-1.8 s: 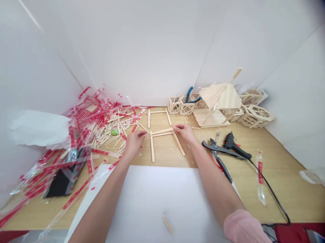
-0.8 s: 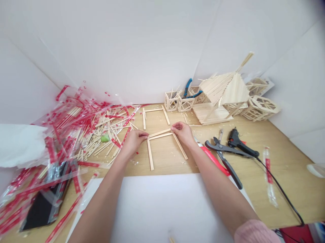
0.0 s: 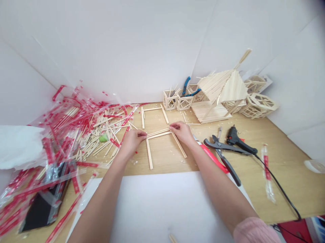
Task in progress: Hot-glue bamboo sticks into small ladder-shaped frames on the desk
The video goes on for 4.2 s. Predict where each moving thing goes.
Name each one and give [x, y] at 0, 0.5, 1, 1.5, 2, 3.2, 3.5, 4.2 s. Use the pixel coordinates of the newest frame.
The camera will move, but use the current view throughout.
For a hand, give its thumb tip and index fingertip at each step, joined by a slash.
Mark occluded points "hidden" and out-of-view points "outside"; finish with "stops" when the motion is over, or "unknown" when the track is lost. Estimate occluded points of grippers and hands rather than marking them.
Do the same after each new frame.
right hand: [170, 127]/[170, 127] [171, 129]/[169, 128] [171, 128]/[167, 129] [172, 128]/[170, 127] [181, 128]/[175, 123] [175, 128]/[172, 128] stops

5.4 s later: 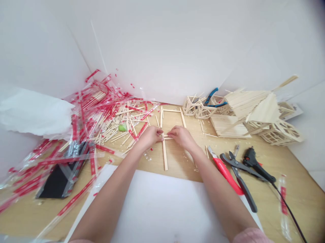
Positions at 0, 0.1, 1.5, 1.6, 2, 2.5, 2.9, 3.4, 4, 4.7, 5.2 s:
bamboo stick crosspiece: [168, 134] [167, 135] [166, 133] [166, 132] [177, 117] [168, 133] [170, 131] [180, 126] [191, 127] [178, 133] [178, 134]
left hand: [164, 140]/[163, 133] [164, 140]/[163, 133] [163, 140]/[163, 134] [163, 140]/[163, 134] [164, 140]/[163, 133] [163, 140]/[163, 133] [163, 140]/[163, 133] [182, 132]/[180, 130] [169, 114]/[168, 124] [180, 131]/[178, 129] [173, 136]/[170, 137]
right hand: [169, 135]/[167, 136] [169, 135]/[167, 135] [167, 135]/[168, 134] [169, 132]/[168, 132] [177, 116]/[174, 119] [169, 135]/[165, 136] [172, 130]/[167, 129] [182, 126]/[182, 128] [192, 124]/[186, 128] [181, 133]/[178, 133] [188, 130]/[188, 131]

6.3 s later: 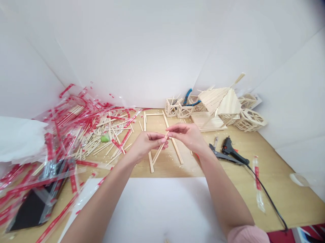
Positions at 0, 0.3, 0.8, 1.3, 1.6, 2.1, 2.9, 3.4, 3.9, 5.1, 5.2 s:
bamboo stick crosspiece: [160, 148] [167, 147] [168, 150] [171, 147] [171, 149] [169, 151] [170, 153] [167, 154] [167, 155] [198, 205] [199, 205]
gray cutting pliers with black handles: [221, 156] [221, 156] [221, 156] [221, 156] [221, 156] [216, 161] [187, 149] [184, 149] [185, 147] [216, 184] [216, 185]
left hand: [169, 140]/[169, 140] [173, 146]/[171, 144] [174, 149]/[174, 148] [173, 150]/[173, 148] [174, 151]/[173, 149] [173, 152]/[173, 149] [173, 154]/[177, 151] [173, 155]/[177, 152] [173, 153]/[176, 152] [209, 200]/[209, 205] [211, 201]/[209, 205]
right hand: [169, 135]/[167, 131] [169, 139]/[166, 140] [173, 145]/[170, 145] [177, 146]/[172, 141] [216, 167]/[219, 151] [226, 173]/[223, 159] [194, 158]/[193, 147] [192, 155]/[191, 145] [192, 151]/[192, 145] [228, 190]/[225, 188] [227, 192]/[224, 188]

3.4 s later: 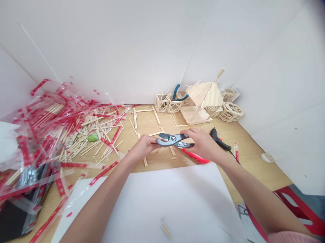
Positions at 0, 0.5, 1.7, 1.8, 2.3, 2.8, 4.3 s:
bamboo stick crosspiece: [159, 146] [159, 148] [190, 188] [190, 188] [195, 197] [195, 197] [155, 134]
gray cutting pliers with black handles: [175, 140] [176, 139] [207, 171] [207, 172] [206, 171] [201, 169] [210, 145]
left hand: [165, 147]/[169, 144] [165, 146]/[167, 145] [199, 182]/[198, 187] [201, 183]/[199, 186] [209, 192]/[203, 186] [210, 191]/[202, 184] [151, 142]/[149, 137]
right hand: [183, 145]/[181, 136] [182, 142]/[182, 137] [214, 173]/[212, 171] [214, 174]/[211, 172] [208, 172]/[206, 167] [204, 172]/[202, 170] [164, 128]/[165, 128]

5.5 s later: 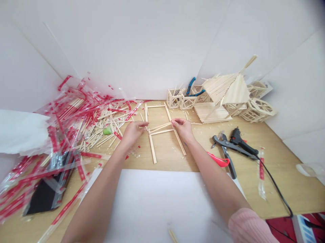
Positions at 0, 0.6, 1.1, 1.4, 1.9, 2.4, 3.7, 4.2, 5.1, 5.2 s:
left hand: [147, 129]/[149, 124] [153, 132]/[155, 128] unknown
right hand: [171, 121]/[172, 121] [171, 122]/[172, 122] [172, 124]/[171, 125] [176, 124]/[173, 124] [174, 126]/[172, 127] [173, 127]/[171, 127] [173, 127]/[173, 128] [173, 127]/[173, 128] [176, 126]/[173, 125] [176, 126]/[173, 126]

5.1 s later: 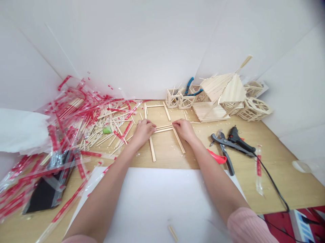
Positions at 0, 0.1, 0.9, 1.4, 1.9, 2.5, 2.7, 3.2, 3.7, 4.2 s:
left hand: [155, 129]/[156, 128] [155, 129]/[156, 128] [147, 128]/[149, 127] stops

